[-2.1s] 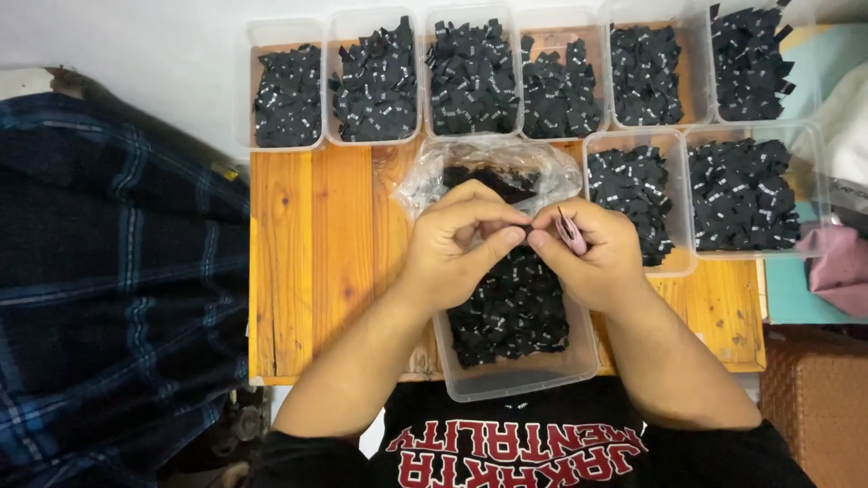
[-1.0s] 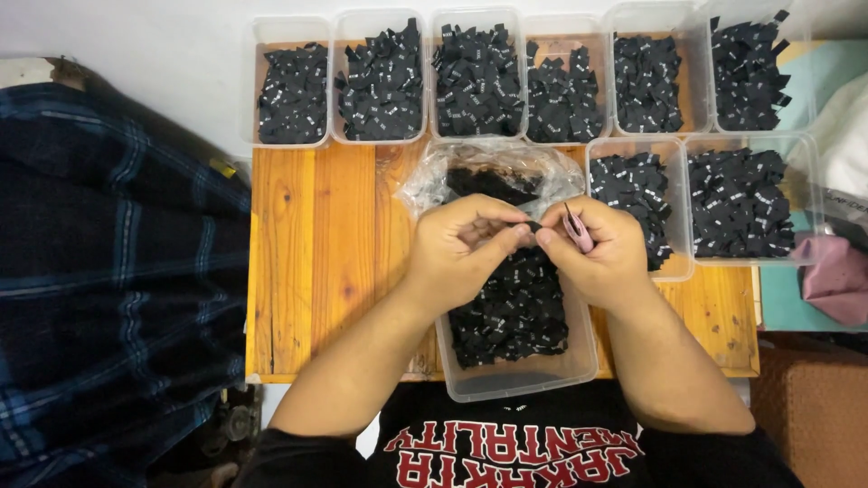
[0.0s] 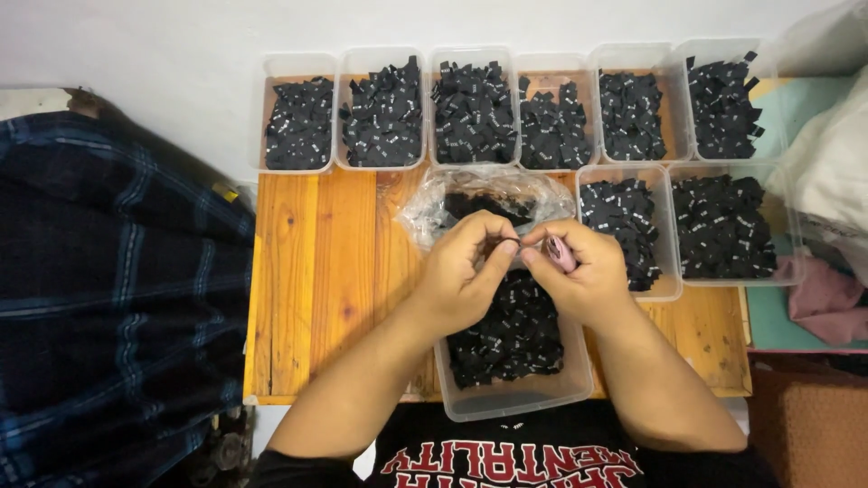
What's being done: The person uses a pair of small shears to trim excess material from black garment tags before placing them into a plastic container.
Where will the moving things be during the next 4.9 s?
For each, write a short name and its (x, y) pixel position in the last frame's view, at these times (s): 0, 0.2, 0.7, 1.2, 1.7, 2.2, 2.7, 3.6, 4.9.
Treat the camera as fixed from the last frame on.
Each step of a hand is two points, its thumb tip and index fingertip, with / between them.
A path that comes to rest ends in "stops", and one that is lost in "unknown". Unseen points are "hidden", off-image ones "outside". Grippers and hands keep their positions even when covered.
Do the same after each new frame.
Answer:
small pink thread shears: (560, 252) (562, 253) (565, 256) (569, 248) (552, 249) (649, 244) (597, 210) (561, 246) (554, 251)
black garment tag: (515, 243) (516, 243) (523, 250) (521, 238) (511, 225) hidden hidden (519, 231) (518, 237)
left hand: (511, 239)/(516, 242) (510, 236)/(516, 241) (526, 246)/(530, 237) (519, 242)/(523, 227) (501, 230)/(500, 215) (479, 255)/(479, 253) (486, 236)/(484, 241) (504, 234)/(508, 223) (508, 236)/(514, 226)
right hand: (525, 250)/(528, 242) (528, 251)/(531, 244) (531, 251)/(534, 250) (535, 243)/(535, 241) (532, 252)/(533, 219) (649, 247)/(633, 216) (595, 221)/(586, 203) (531, 242)/(527, 225) (526, 243)/(520, 235)

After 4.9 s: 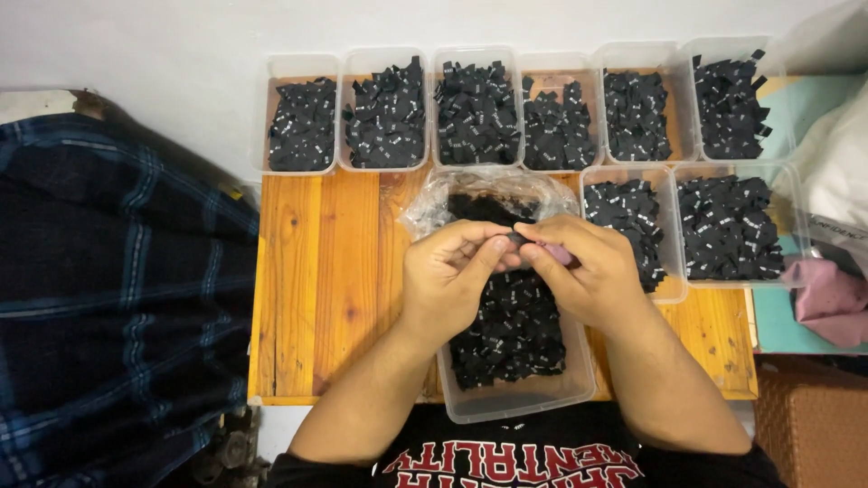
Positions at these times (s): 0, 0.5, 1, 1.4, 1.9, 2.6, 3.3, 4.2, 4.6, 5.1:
small pink thread shears: (552, 251) (555, 247) (557, 247) (572, 246) (569, 241) (575, 222) (616, 226) (588, 247) (612, 221) (624, 221)
clear plastic container of black tags: (511, 343) (511, 343) (511, 343) (511, 343) (511, 343) (511, 343) (511, 343) (506, 304) (502, 322) (502, 322)
black garment tag: (515, 237) (517, 232) (514, 228) (520, 237) (505, 248) (402, 173) (566, 212) (557, 234) (593, 206) hidden
left hand: (506, 236)/(512, 226) (499, 233)/(507, 223) (507, 236)/(509, 223) (508, 243)/(509, 235) (512, 252)/(510, 239) (402, 185)/(380, 160) (497, 242)/(502, 216) (443, 256)/(431, 247) (450, 238)/(414, 196) (473, 281)/(503, 262)
right hand: (525, 243)/(518, 235) (527, 236)/(521, 227) (527, 240)/(524, 222) (532, 240)/(532, 229) (542, 238)/(534, 219) (552, 223)/(550, 197) (572, 221)/(574, 214) (566, 248)/(562, 227) (595, 216)/(592, 197) (597, 212)/(596, 192)

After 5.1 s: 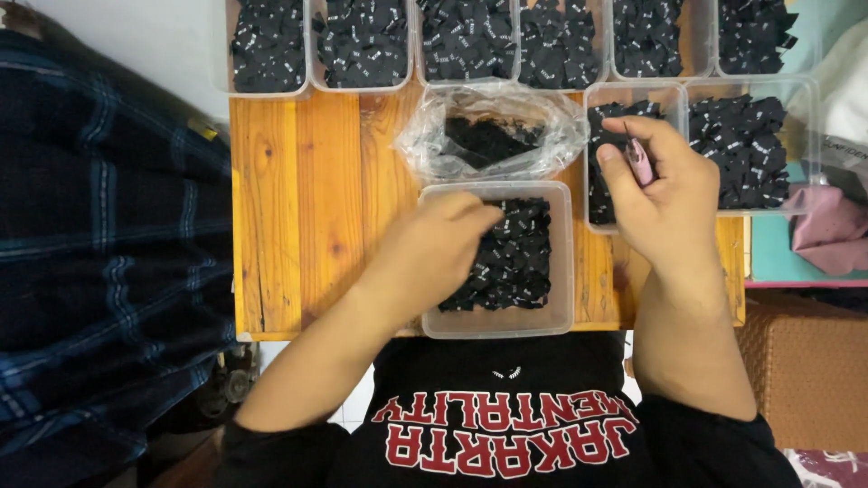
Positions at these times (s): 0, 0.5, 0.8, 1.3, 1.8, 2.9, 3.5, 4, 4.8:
small pink thread shears: (637, 160) (624, 177) (592, 194) (565, 174) (585, 171) (592, 179) (582, 188) (564, 193) (549, 211)
black garment tag: hidden hidden (485, 220) (512, 183) (527, 173) (530, 181) (530, 182) (506, 166) (501, 191)
left hand: (466, 230)/(500, 209) (477, 220)/(485, 226) (484, 231)/(481, 214) (502, 201)/(490, 181) (514, 181)/(520, 171) (520, 189)/(521, 180) (531, 193)/(530, 169) (502, 171)/(504, 158) (491, 182)/(498, 191)
right hand: (608, 150)/(608, 126) (592, 164)/(588, 143) (551, 199)/(548, 179) (523, 182)/(523, 169) (534, 172)/(542, 160) (545, 177)/(545, 168) (532, 178)/(535, 177) (563, 191)/(545, 143) (521, 207)/(521, 189)

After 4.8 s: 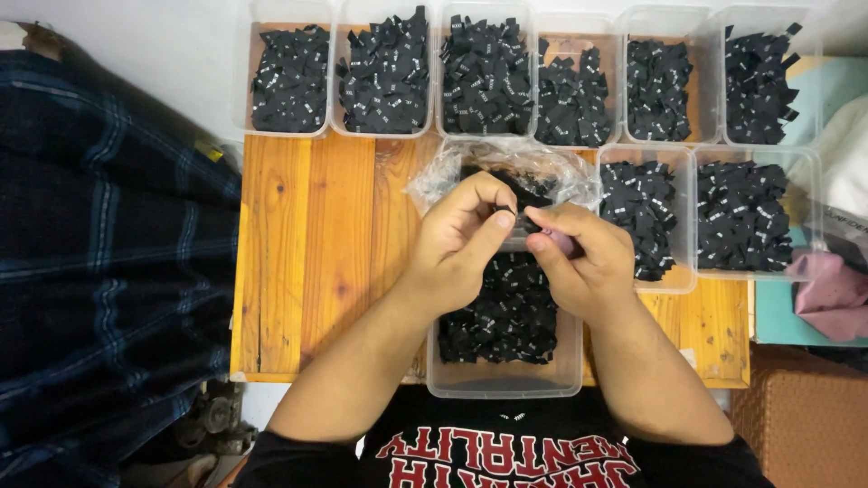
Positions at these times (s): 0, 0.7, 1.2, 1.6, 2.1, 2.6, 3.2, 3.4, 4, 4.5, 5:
small pink thread shears: (556, 237) (558, 238) (565, 236) (591, 238) (600, 217) (618, 207) (815, 110) (822, 109) (637, 210) (580, 257) (594, 230)
black garment tag: (517, 216) (526, 218) (528, 214) (520, 219) (549, 210) (563, 205) (786, 103) hidden hidden hidden hidden
black garment tag: hidden hidden hidden hidden hidden hidden hidden hidden (551, 262) (534, 262) (527, 232)
left hand: (508, 207)/(514, 216) (515, 211)/(518, 216) (516, 211)/(518, 210) (531, 218)/(531, 212) (535, 227)/(524, 206) (537, 233)/(534, 223) (490, 294)/(504, 305) (478, 292)/(498, 307) (545, 264)/(551, 260) (531, 269)/(534, 248) (521, 243)/(522, 206)
right hand: (531, 232)/(531, 215) (533, 230)/(531, 215) (539, 225)/(537, 215) (548, 232)/(557, 206) (557, 207)/(557, 214) (575, 195)/(573, 196) (793, 110)/(788, 125) (806, 107)/(787, 110) (598, 210)/(592, 190) (541, 266)/(538, 263) (540, 243)/(538, 218)

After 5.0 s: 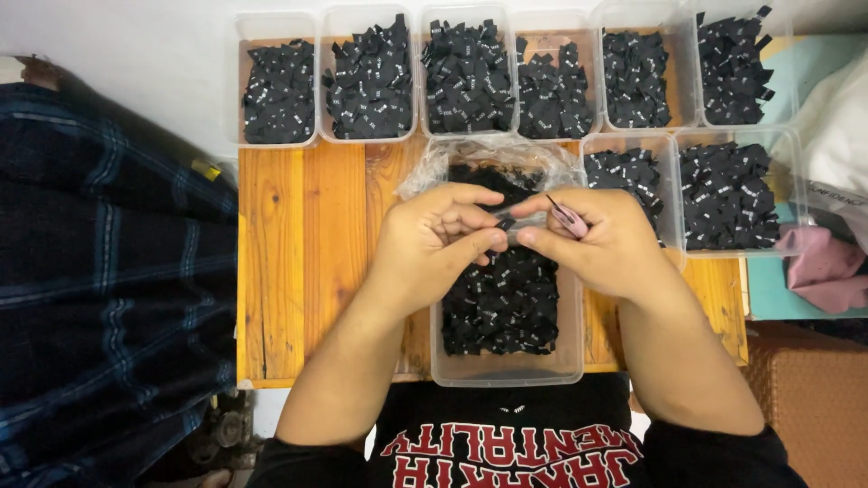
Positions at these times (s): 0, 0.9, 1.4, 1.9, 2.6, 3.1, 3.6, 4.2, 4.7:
small pink thread shears: (568, 218) (568, 213) (580, 199) (575, 204) (567, 213) (536, 217) (540, 230) stops
black garment tag: (505, 224) (512, 218) (519, 205) (518, 209) (514, 216) (488, 205) (498, 215) stops
left hand: (499, 235)/(498, 199) (509, 224)/(508, 193) (514, 227)/(513, 201) (508, 224)/(510, 216) (518, 225)/(514, 206) (485, 203)/(491, 202) (487, 213)/(489, 214) stops
right hand: (519, 234)/(515, 210) (522, 218)/(523, 209) (536, 196)/(535, 196) (530, 199)/(531, 201) (520, 211)/(521, 211) (540, 219)/(522, 188) (511, 228)/(509, 212) stops

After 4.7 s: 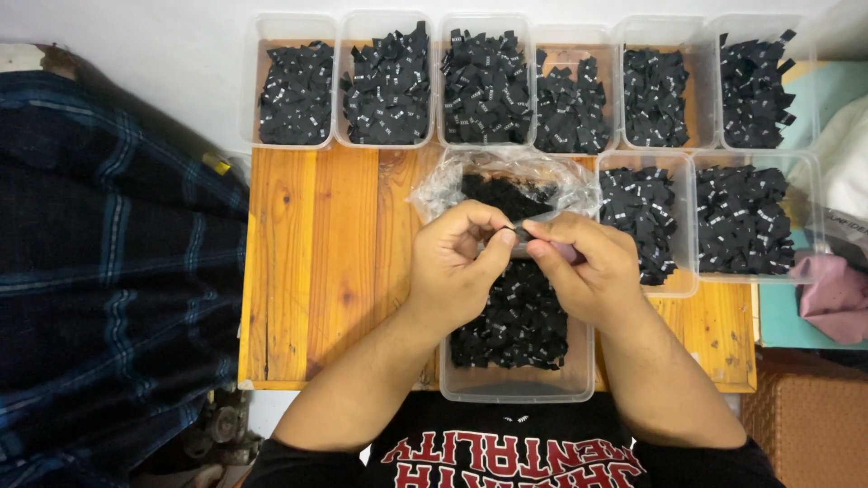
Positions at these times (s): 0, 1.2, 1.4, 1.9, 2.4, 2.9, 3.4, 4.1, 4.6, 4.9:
small pink thread shears: (560, 249) (574, 245) (575, 246) (579, 250) (581, 248) (583, 250) (581, 247) (567, 255) stops
black garment tag: (521, 233) (528, 231) (531, 236) (538, 244) (537, 236) (529, 237) stops
left hand: (512, 228)/(513, 227) (521, 233)/(521, 223) (527, 236)/(525, 224) (534, 242)/(541, 235) (533, 242)/(532, 224) (539, 245)/(544, 221) (534, 241)/(535, 236) (517, 234)/(518, 236) stops
right hand: (529, 242)/(527, 231) (538, 241)/(537, 225) (536, 239)/(536, 230) (539, 242)/(542, 242) (541, 240)/(540, 238) (542, 241)/(545, 241) (542, 239)/(541, 240) stops

